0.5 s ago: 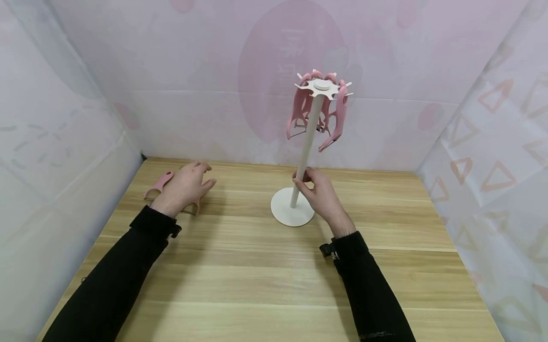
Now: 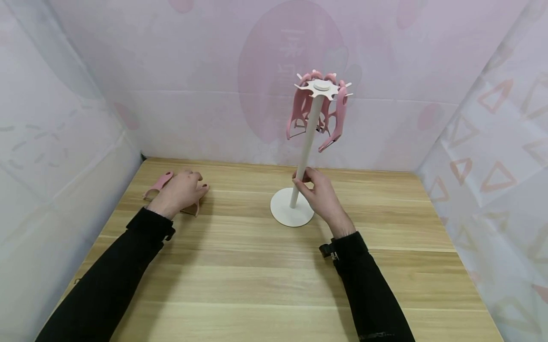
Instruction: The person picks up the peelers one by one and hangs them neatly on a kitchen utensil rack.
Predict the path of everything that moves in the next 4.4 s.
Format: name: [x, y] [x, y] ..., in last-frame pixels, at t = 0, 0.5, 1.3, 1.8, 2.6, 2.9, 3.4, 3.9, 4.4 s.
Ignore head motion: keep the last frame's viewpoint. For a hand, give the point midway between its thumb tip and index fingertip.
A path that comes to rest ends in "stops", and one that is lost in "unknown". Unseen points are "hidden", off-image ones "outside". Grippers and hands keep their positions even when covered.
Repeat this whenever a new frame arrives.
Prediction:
pink peeler: [197, 200] [198, 198] [205, 191] [213, 182] [224, 167] [229, 160] [236, 149] [243, 142] [249, 135]
left hand: [198, 183] [194, 191] [203, 185] [211, 179] [220, 164] [225, 157] [230, 146] [238, 139] [245, 130]

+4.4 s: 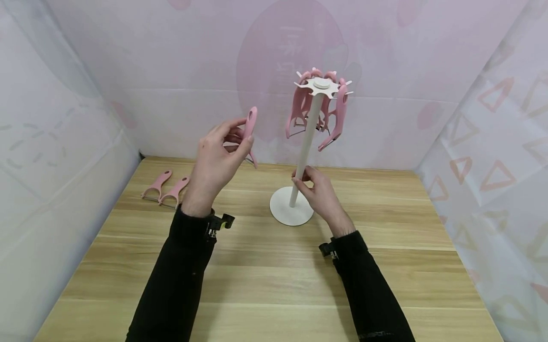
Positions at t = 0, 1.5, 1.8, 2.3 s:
pink peeler: [248, 134] [276, 109] [279, 103] [288, 104]
left hand: [244, 129] [269, 104] [273, 99] [281, 99]

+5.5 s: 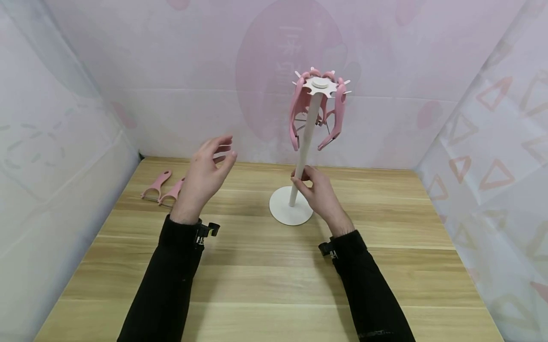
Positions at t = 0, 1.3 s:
left hand: [228, 146] [186, 162]

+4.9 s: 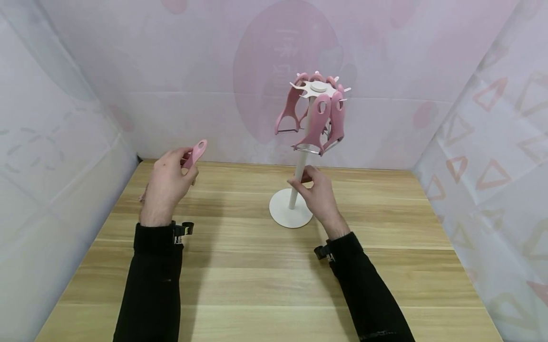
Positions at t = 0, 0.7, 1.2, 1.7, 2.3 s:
pink peeler: [193, 159] [207, 152] [224, 149] [239, 141] [250, 130]
left hand: [186, 159] [200, 153] [217, 150] [231, 144] [244, 130]

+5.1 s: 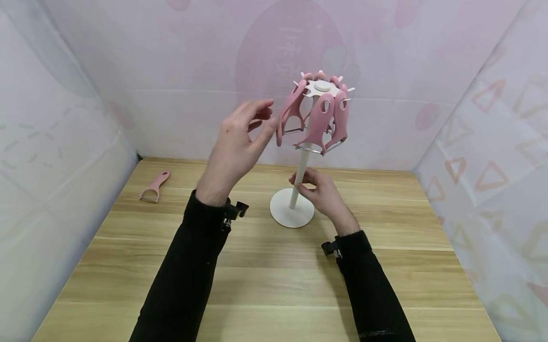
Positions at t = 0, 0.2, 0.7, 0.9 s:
left hand: [269, 113] [259, 116] [235, 128] [226, 133]

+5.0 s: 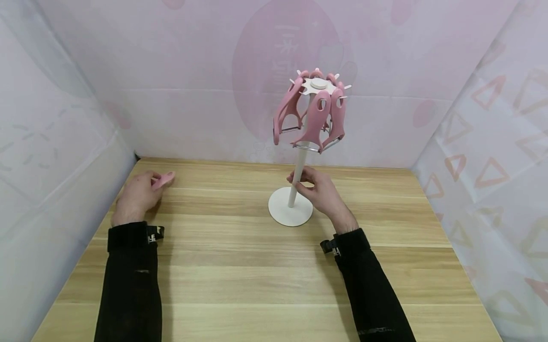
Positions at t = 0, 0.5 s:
pink peeler: [161, 182] [165, 171]

